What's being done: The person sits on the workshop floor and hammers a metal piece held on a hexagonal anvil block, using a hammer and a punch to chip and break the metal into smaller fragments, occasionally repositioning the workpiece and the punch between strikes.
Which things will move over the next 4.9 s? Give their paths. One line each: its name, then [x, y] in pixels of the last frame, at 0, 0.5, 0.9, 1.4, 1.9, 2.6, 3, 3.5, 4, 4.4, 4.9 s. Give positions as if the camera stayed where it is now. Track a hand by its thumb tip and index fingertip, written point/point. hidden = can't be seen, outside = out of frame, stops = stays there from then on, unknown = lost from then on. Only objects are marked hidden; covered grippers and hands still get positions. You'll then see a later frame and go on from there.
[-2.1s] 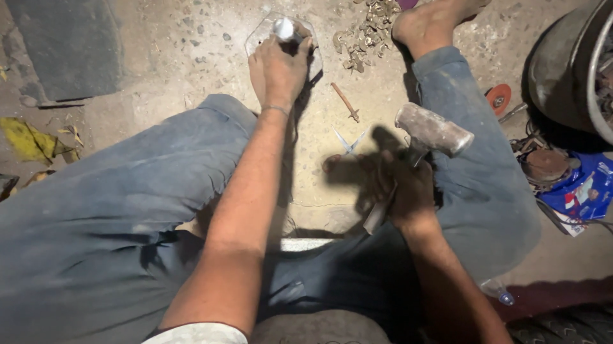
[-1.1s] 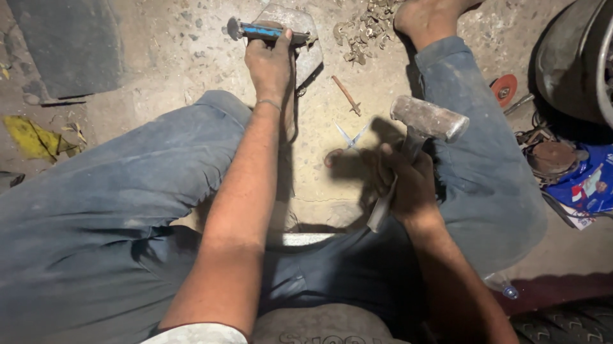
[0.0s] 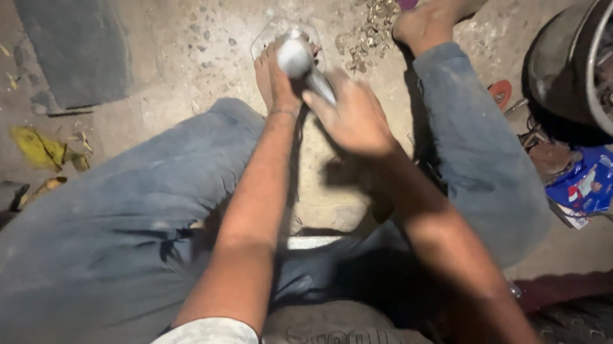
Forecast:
steel hammer: [308, 75] [394, 133] [386, 124] [315, 64] [375, 43] [388, 152] [393, 134] [393, 136] [388, 50] [366, 21] [354, 54]
blue steel chisel: [284, 44] [274, 40] [291, 40] [300, 42] [308, 44] [273, 36] [270, 39] [280, 37] [303, 40] [303, 41] [292, 38]
left hand: [307, 58]/[279, 39] [292, 36]/[286, 36] [312, 45]/[293, 43] [305, 55]/[299, 47] [315, 58]/[304, 36] [296, 40]/[290, 46] [289, 38]/[283, 36] [300, 43]/[295, 43] [310, 59]/[295, 40] [309, 63]/[290, 39] [310, 51]/[288, 39]
right hand: [306, 92]/[318, 80] [381, 139]/[376, 158] [370, 134]/[372, 147] [311, 84]/[323, 60] [334, 72]/[340, 51] [377, 160]/[371, 167] [380, 141]/[372, 152] [378, 145]/[366, 149] [350, 81]/[356, 76] [340, 58]/[352, 32] [338, 77]/[351, 77]

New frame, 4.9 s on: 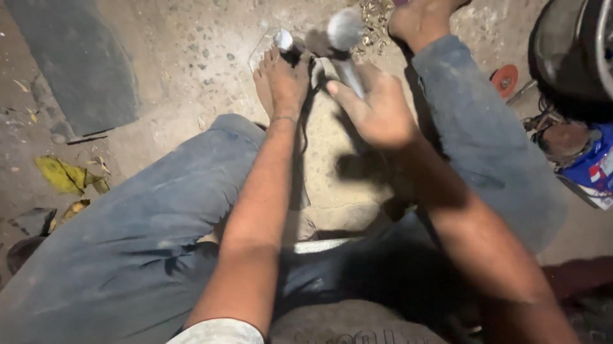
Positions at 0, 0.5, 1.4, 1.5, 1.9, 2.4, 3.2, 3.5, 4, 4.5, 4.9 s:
steel hammer: [347, 59] [315, 67] [387, 131] [389, 112] [300, 58] [303, 39] [400, 132] [396, 135] [388, 136] [376, 96] [324, 82]
blue steel chisel: [287, 46] [286, 46] [284, 48] [287, 45] hidden hidden [252, 54] [267, 51] [290, 54] [285, 51] [315, 48]
left hand: [306, 56]/[283, 47] [296, 75]/[281, 49] [304, 50]/[298, 49] [306, 51]/[300, 47] [304, 71]/[280, 53] [293, 68]/[283, 48] [268, 45]/[270, 45] [284, 48]/[281, 56] [302, 58]/[291, 62] [302, 64]/[290, 59] [305, 79]/[294, 66]
right hand: [333, 84]/[346, 81] [315, 87]/[330, 77] [369, 139]/[367, 151] [360, 145]/[369, 127] [301, 79]/[315, 59] [299, 68]/[317, 56] [389, 141]/[384, 157] [381, 145]/[382, 162] [373, 146]/[377, 159] [368, 135]/[375, 103] [322, 108]/[336, 99]

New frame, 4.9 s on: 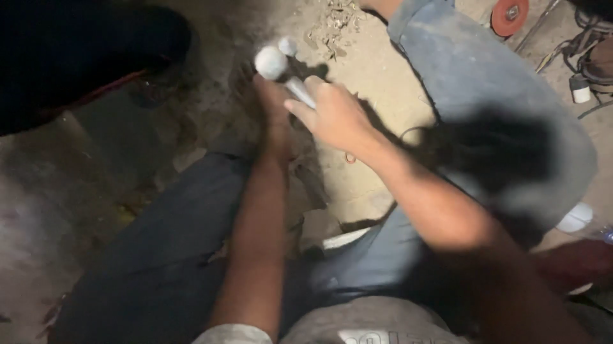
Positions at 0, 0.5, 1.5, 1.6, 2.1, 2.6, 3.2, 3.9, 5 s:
steel hammer: [289, 81] [374, 59] [502, 49] [507, 44] [531, 39] [534, 23] [488, 34] [449, 50] [325, 59]
blue steel chisel: [287, 48] [234, 77] [356, 126] stops
rusty metal valve stem: [281, 62] [281, 62] [281, 62] [281, 62] [281, 62] [278, 62] [280, 63] [283, 78] [289, 77]
left hand: [290, 79]/[277, 70] [246, 63]/[248, 65] [327, 84]/[325, 78] [331, 82]/[327, 76] [315, 48]/[307, 44] [266, 78]/[264, 73] [275, 70]/[275, 67] [283, 82]/[277, 82] [292, 81]/[283, 81]
right hand: [294, 107]/[308, 93] [360, 69]/[366, 76] [481, 76]/[475, 90] [485, 68]/[482, 85] [509, 48]/[505, 51] [515, 26]/[505, 31] [472, 36]/[470, 36] [431, 62]/[438, 54] [317, 80]/[324, 81]

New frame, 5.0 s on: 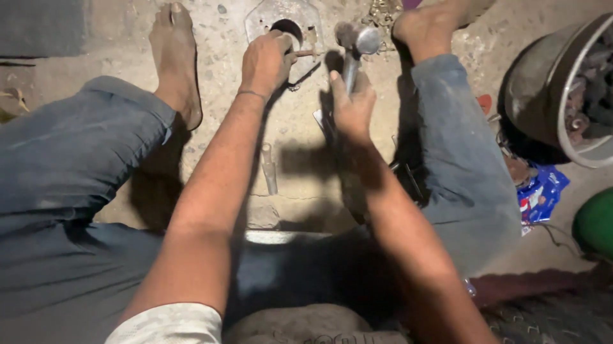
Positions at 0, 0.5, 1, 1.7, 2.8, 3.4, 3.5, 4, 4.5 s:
steel hammer: [351, 59] [376, 45] [401, 33] [334, 67] [334, 70] [336, 64] [350, 54] [340, 58] [337, 70]
right hand: [333, 75]/[336, 79] [346, 66]/[348, 66] [360, 54]/[370, 73] [324, 81]/[335, 75] [322, 82]/[333, 79] [323, 82]/[331, 82] [334, 74]/[343, 75] [326, 81]/[336, 79] [322, 87]/[335, 83]

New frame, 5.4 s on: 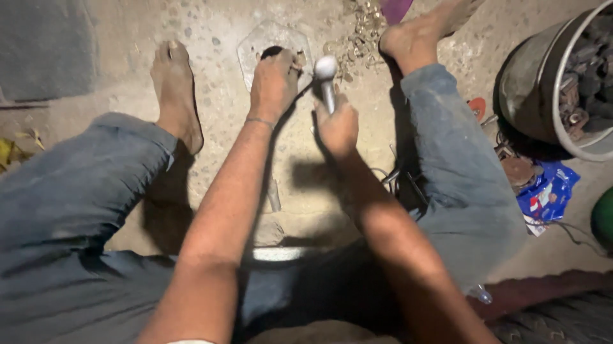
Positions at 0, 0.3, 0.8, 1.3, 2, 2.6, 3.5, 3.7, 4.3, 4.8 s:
steel hammer: [327, 82] [343, 68] [304, 169] stops
rusty metal valve stem: [296, 67] [290, 68] [270, 76] [270, 80] [317, 58] [393, 78] hidden hidden hidden hidden
rusty metal valve stem: hidden hidden [341, 103] [341, 103] [341, 103] [341, 103] [341, 103] [341, 103] [317, 77] [294, 53]
left hand: [293, 65]/[293, 61] [281, 61]/[283, 64] [250, 55]/[259, 67] [249, 59]/[256, 68] [305, 57]/[307, 56] [374, 84]/[374, 73] [314, 87]/[314, 83] [294, 102]/[295, 102] [340, 109]/[336, 106] [271, 60]/[275, 56]
right hand: [318, 101]/[331, 98] [327, 89]/[334, 94] [310, 122]/[311, 121] [305, 102]/[313, 98] [390, 13]/[393, 12] [420, 96]/[426, 78] [532, 118]/[525, 119] [524, 126]/[514, 128] [527, 101]/[511, 105] [534, 69]/[523, 73]

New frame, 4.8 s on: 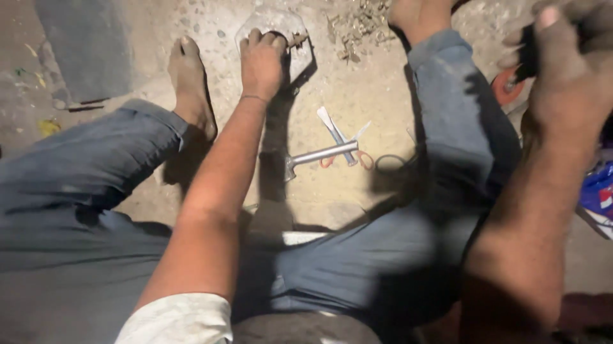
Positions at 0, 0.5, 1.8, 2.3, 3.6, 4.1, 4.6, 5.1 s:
blue steel chisel: [336, 135] [336, 135] [336, 135] [347, 152] outside [264, 17] [279, 21] [275, 16]
left hand: [277, 51]/[281, 46] [278, 59]/[280, 50] [332, 119]/[333, 114] [336, 145]/[333, 141] [299, 16]/[291, 16] [285, 21]/[277, 12] [294, 27]/[287, 18] [294, 25]/[290, 16]
right hand: [550, 22]/[539, 30] [523, 27]/[511, 22] unknown

